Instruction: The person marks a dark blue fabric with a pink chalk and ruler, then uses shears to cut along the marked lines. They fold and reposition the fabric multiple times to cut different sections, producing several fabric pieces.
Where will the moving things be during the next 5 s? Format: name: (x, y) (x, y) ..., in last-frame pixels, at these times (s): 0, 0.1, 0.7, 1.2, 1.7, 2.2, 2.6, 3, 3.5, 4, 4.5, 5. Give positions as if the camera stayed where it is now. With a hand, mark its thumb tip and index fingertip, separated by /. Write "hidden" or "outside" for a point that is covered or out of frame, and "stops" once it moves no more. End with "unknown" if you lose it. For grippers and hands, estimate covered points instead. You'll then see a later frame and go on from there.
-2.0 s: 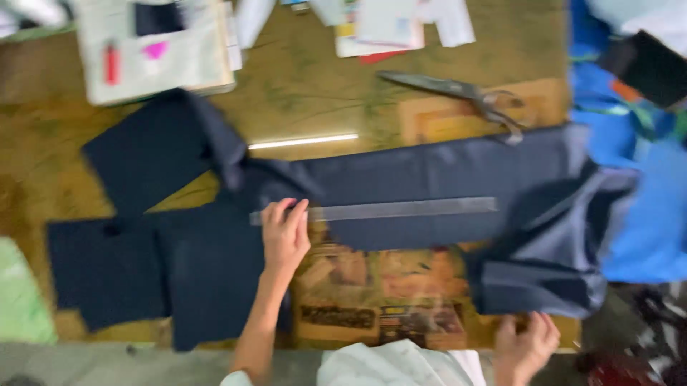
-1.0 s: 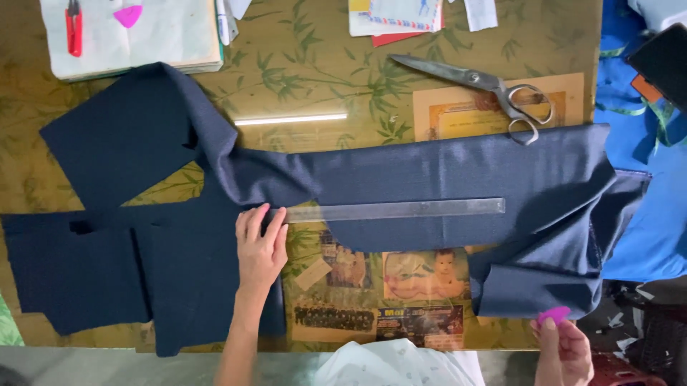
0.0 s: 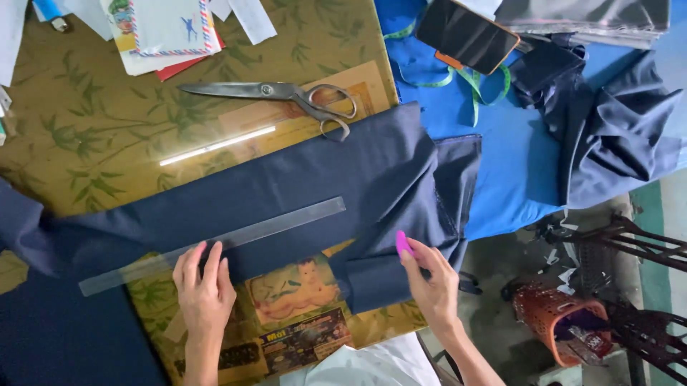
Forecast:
clear plastic ruler: (215, 246) (216, 246) (205, 240) (193, 250) (253, 272) (301, 231) (334, 209) (335, 204) (336, 207) (331, 198) (331, 197) (205, 210)
pink tailor's chalk: (403, 243) (394, 238) (345, 200) (379, 238) (319, 121) (274, 75) (376, 164) (400, 224) (383, 198) (327, 146) (336, 180) (420, 162)
large metal shears: (277, 93) (277, 93) (277, 93) (277, 93) (274, 91) (268, 78) (273, 72) stops
left hand: (223, 261)/(219, 246) (231, 255)/(225, 239) (244, 243)/(232, 226) (231, 244)/(223, 245) (262, 275)/(260, 265) (316, 250)/(320, 252) (339, 221)/(340, 227) (342, 219)/(341, 225) (341, 220)/(341, 227) (341, 217)/(339, 225) (342, 218)/(339, 224) (228, 246)/(232, 235)
right hand: (405, 253)/(406, 241) (396, 248)/(397, 237) (350, 209)/(351, 197) (383, 247)/(382, 235) (324, 119)/(320, 123) (280, 76)/(280, 83) (390, 166)/(382, 170) (407, 230)/(403, 220) (392, 204)/(389, 191) (337, 154)/(332, 146) (346, 192)/(342, 190) (440, 170)/(430, 160)

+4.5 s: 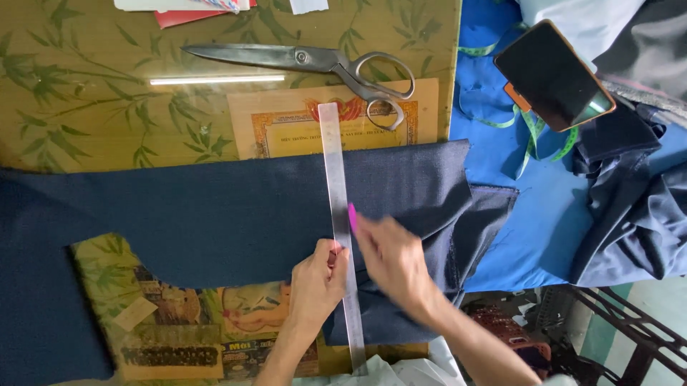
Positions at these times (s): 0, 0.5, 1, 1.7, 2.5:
clear plastic ruler: (342, 238) (186, 229) (105, 256) (96, 272) (96, 272)
pink tailor's chalk: (353, 218) (456, 226) (546, 230) (539, 231) (539, 231)
large metal shears: (311, 59) (311, 59) (311, 59) (311, 59) (351, 88)
left hand: (345, 254)/(340, 258) (207, 266)/(214, 246) (107, 266)/(91, 266) (182, 291)/(178, 281) (312, 322)/(310, 305)
right hand: (360, 234)/(356, 228) (475, 242)/(465, 222) (555, 241)/(551, 232) (471, 178)/(472, 172) (360, 151)/(353, 129)

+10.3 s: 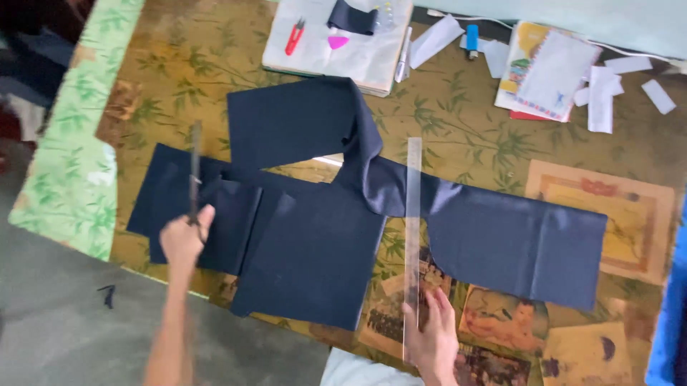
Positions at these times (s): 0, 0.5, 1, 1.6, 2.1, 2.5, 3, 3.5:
clear plastic ruler: (412, 249) (417, 240) (456, 294) (526, 360) (520, 353) (522, 353) (537, 366) outside
large metal shears: (194, 188) hidden hidden hidden hidden (285, 216) hidden hidden
right hand: (410, 305)/(431, 292) (418, 296)/(432, 283) (507, 369)/(533, 358) outside/(598, 382) outside/(585, 380) outside/(565, 375) outside outside

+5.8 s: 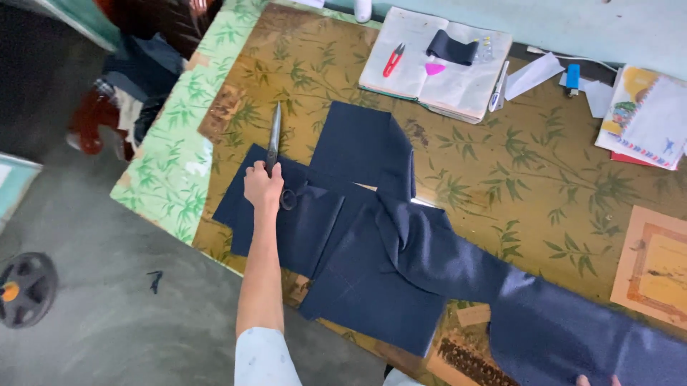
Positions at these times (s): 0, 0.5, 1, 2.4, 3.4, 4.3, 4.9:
large metal shears: (273, 155) (238, 146) (243, 144) (243, 144) hidden hidden hidden
chalk-marked dark blue trouser panel: (333, 244) (333, 244) (324, 249) (371, 224) (574, 319) (526, 315) (509, 319)
left hand: (275, 164)/(265, 167) (238, 162)/(227, 161) (252, 200)/(248, 204) (361, 226)/(355, 239) (462, 297)/(463, 291) (457, 298)/(440, 283) (430, 274)/(424, 290)

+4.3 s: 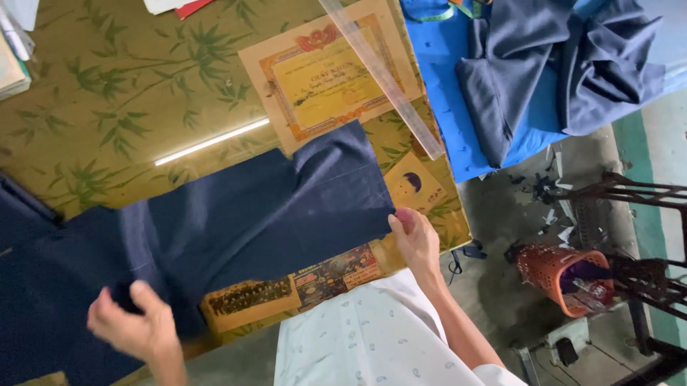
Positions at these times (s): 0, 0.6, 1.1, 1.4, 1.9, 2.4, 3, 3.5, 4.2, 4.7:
chalk-marked dark blue trouser panel: (247, 220) (251, 228) (249, 222) (246, 221) (237, 215) (228, 221) (225, 220) (225, 223) (231, 223) (226, 218)
left hand: (137, 286)/(107, 292) (103, 286)/(119, 300) (130, 256)/(111, 266) (125, 224)/(113, 238) (92, 224)/(92, 241) (123, 283)/(101, 294) (152, 307)/(161, 330) (156, 314)/(163, 341) (162, 312)/(167, 336) (158, 317)/(162, 339)
right hand: (393, 217)/(397, 211) (387, 220)/(398, 217) (393, 243)/(391, 235) (387, 230)/(383, 220) (392, 252)/(386, 237) (385, 218)/(391, 212) (374, 224)/(385, 224) (382, 216)/(397, 209) (397, 229)/(396, 222) (360, 241)/(361, 228)

